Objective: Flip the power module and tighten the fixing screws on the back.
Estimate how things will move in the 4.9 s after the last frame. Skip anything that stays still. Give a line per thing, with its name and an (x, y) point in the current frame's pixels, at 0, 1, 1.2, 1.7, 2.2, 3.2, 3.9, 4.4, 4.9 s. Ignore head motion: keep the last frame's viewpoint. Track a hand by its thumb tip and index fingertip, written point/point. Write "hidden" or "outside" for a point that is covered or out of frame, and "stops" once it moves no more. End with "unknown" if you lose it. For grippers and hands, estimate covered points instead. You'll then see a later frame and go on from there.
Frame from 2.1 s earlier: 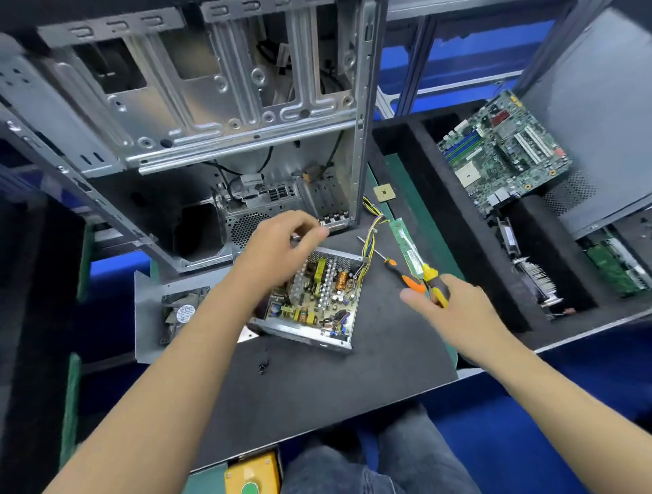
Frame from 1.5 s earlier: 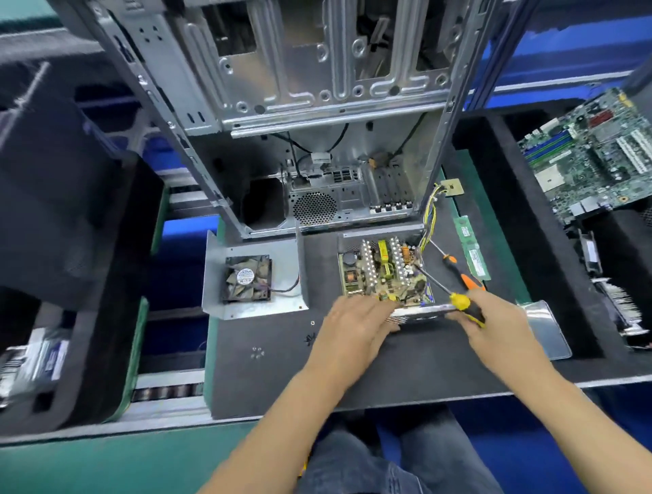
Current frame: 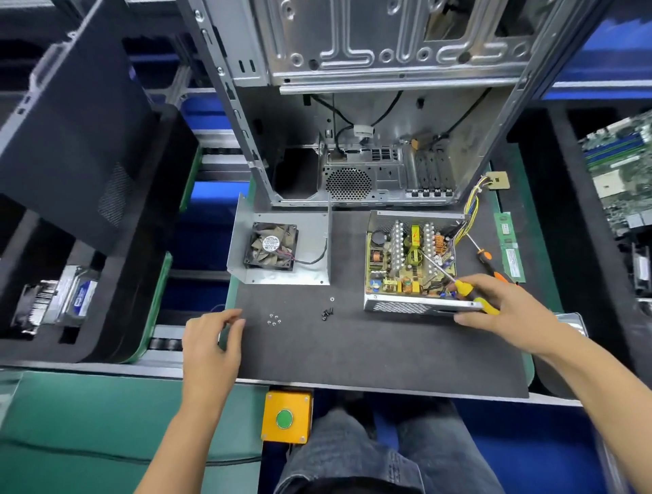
silver power supply unit: (418, 265) (418, 265) (418, 265) (418, 265) (418, 265) (418, 265) (417, 264) (429, 259) (431, 256)
yellow and black screwdriver: (463, 287) (454, 290) (454, 291) (454, 291) (450, 290) (448, 289) (463, 282) (500, 250) (516, 258)
left hand: (239, 325)/(239, 314) (274, 331)/(274, 313) (274, 330)/(275, 312) (274, 326)/(274, 319) (292, 297)/(296, 295) (323, 288)/(325, 289) (386, 281)/(359, 300) (393, 218)/(389, 239) (395, 218)/(384, 237)
right hand: (457, 322)/(448, 294) (455, 320)/(445, 292) (455, 318)/(446, 292) (456, 318)/(445, 294) (453, 318)/(442, 290) (449, 320)/(436, 295) (457, 311)/(452, 283) (483, 258)/(463, 259) (485, 254)/(475, 254)

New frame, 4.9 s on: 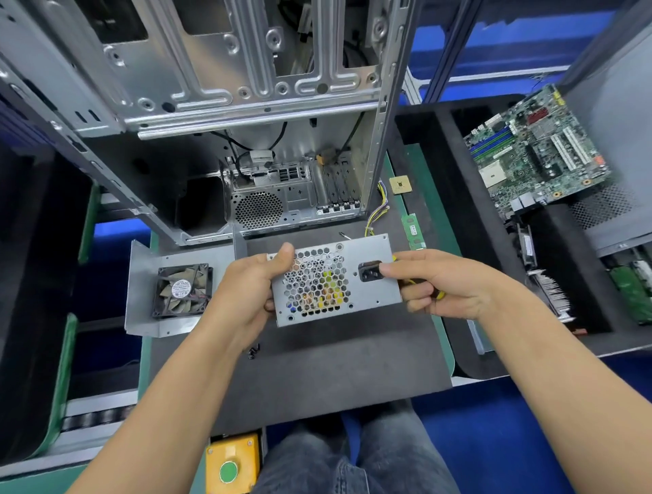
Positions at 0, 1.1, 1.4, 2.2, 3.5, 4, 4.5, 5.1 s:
yellow and black screwdriver: (407, 270) (417, 267) (444, 219) (369, 216) (424, 222) (428, 229) (423, 232) (432, 230)
left hand: (295, 247)/(285, 269) (365, 226)/(349, 262) (296, 205)/(314, 185) (303, 204)/(360, 232) (373, 241)/(355, 271) (378, 269)/(352, 277) (372, 263)/(357, 270) (378, 261)/(367, 276)
right hand: (380, 271)/(375, 271) (389, 238)/(390, 257) (426, 218)/(425, 224) (353, 245)/(363, 220) (397, 242)/(405, 228) (401, 247)/(407, 235) (401, 245)/(405, 235) (405, 247)/(417, 230)

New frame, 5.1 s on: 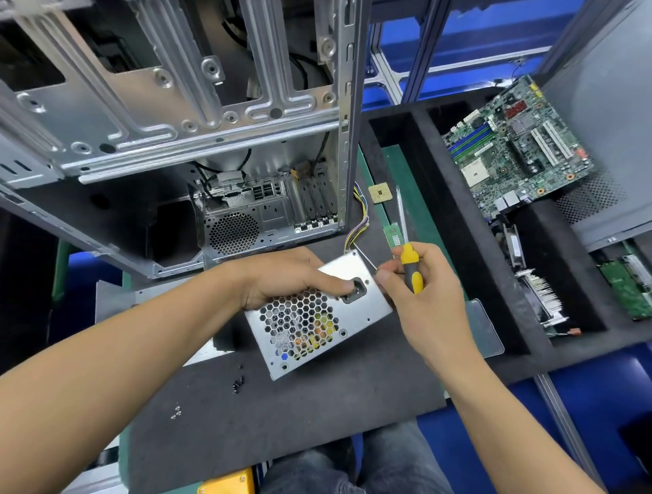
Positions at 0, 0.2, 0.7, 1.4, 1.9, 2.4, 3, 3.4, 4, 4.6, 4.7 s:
silver power supply unit: (318, 312) (321, 320) (323, 331) (310, 329) (305, 331) (299, 328) (296, 323) stops
yellow and black screwdriver: (409, 253) (421, 257) (394, 247) (366, 247) (345, 249) (342, 240) (396, 248) (417, 263) (409, 255) (390, 240) (389, 238)
left hand: (355, 289)/(345, 305) (357, 296)/(345, 310) (354, 292)/(332, 302) (329, 288)/(326, 306) (328, 288)/(329, 303) (321, 287)/(322, 302) (317, 271)/(322, 293) (336, 269)/(329, 289) (333, 271)/(321, 295) stops
right hand: (382, 270)/(392, 254) (392, 275)/(403, 259) (373, 268)/(381, 254) (353, 268)/(360, 260) (338, 268)/(337, 249) (335, 262)/(336, 246) (405, 259)/(386, 221) (416, 285)/(404, 251) (393, 248)/(383, 243) (371, 236)/(361, 234) (369, 237)/(359, 236)

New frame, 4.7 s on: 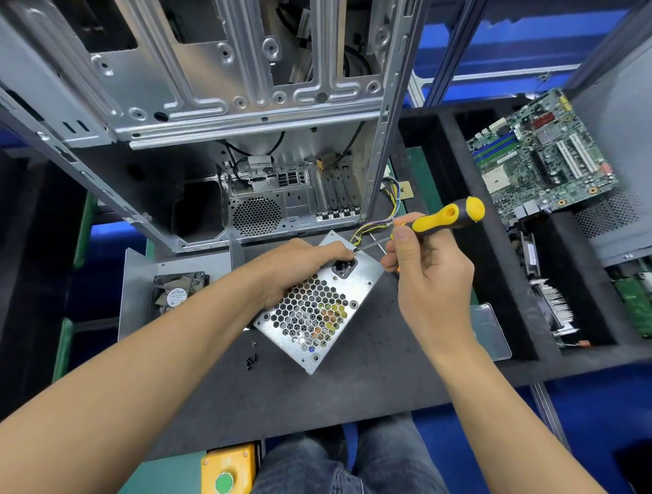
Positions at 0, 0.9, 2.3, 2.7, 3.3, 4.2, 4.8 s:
yellow and black screwdriver: (423, 225) (398, 227) (378, 216) (378, 216) (372, 217) (385, 204) (384, 199)
left hand: (358, 256)/(344, 276) (357, 258)/(338, 277) (352, 256)/(338, 275) (351, 259)/(343, 277) (346, 270)/(339, 280) (344, 272)/(337, 283) (345, 269)/(330, 278)
right hand: (402, 222)/(393, 221) (380, 230)/(375, 239) (368, 187)/(379, 184) (361, 192)/(391, 191) (342, 198)/(379, 190) (362, 191)/(358, 221) (353, 207)/(347, 234)

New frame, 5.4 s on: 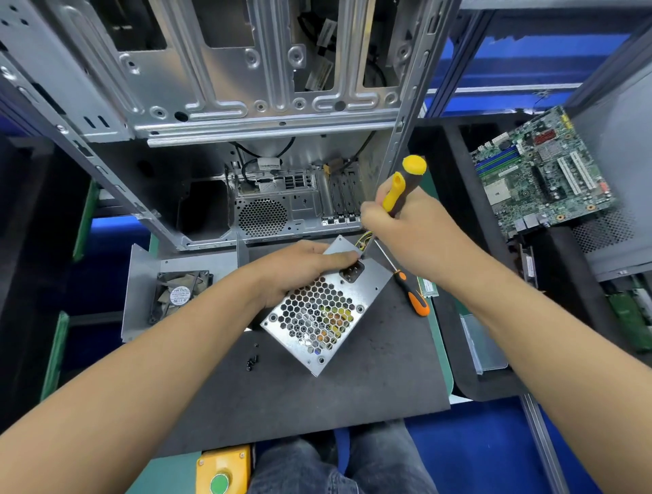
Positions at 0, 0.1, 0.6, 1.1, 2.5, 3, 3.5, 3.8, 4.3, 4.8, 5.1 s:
yellow and black screwdriver: (390, 206) (390, 206) (388, 215) (391, 218) (378, 221) (381, 221) (393, 224) (382, 222) (393, 227) (383, 224) (431, 192)
left hand: (362, 258)/(361, 273) (361, 259)/(363, 272) (358, 255)/(361, 271) (359, 252)/(356, 271) (359, 247)/(355, 266) (358, 248)/(354, 264) (357, 249)/(355, 270) (359, 247)/(357, 265) (357, 247)/(354, 264) (358, 247)/(357, 266) (342, 229)/(344, 264)
right hand: (363, 209)/(386, 217) (362, 214)/(387, 187) (359, 226)/(391, 148) (384, 176)/(403, 179) (369, 202)/(382, 190) (379, 198)/(372, 204) (377, 196)/(412, 192) (373, 205)/(391, 199) (374, 198)/(417, 196) (352, 193)/(396, 191) (411, 190)/(436, 182)

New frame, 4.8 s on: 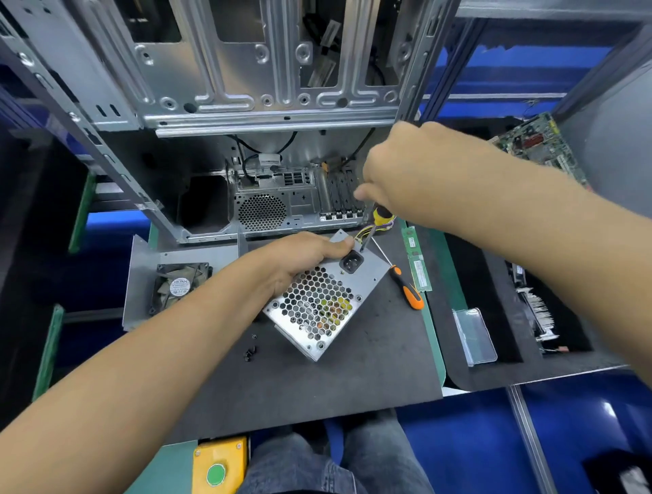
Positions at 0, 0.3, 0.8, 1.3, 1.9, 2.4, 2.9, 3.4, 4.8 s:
yellow and black screwdriver: (382, 214) (427, 183) (411, 203) (340, 234) (347, 255) (329, 265) (316, 279) (350, 254) (426, 280)
left hand: (356, 240)/(354, 259) (341, 222)/(341, 257) (290, 215)/(301, 216) (325, 237)/(358, 246) (288, 233)/(295, 234) (312, 243)/(321, 256) (325, 266)/(339, 260) (324, 268)/(338, 263) (341, 275)/(340, 267)
right hand: (353, 184)/(395, 182) (409, 181)/(432, 174) (420, 198)/(407, 237) (320, 256)/(347, 252) (366, 267)/(371, 270) (357, 279)/(359, 272) (369, 274)/(354, 267) (355, 266)/(380, 265) (454, 260)/(438, 270)

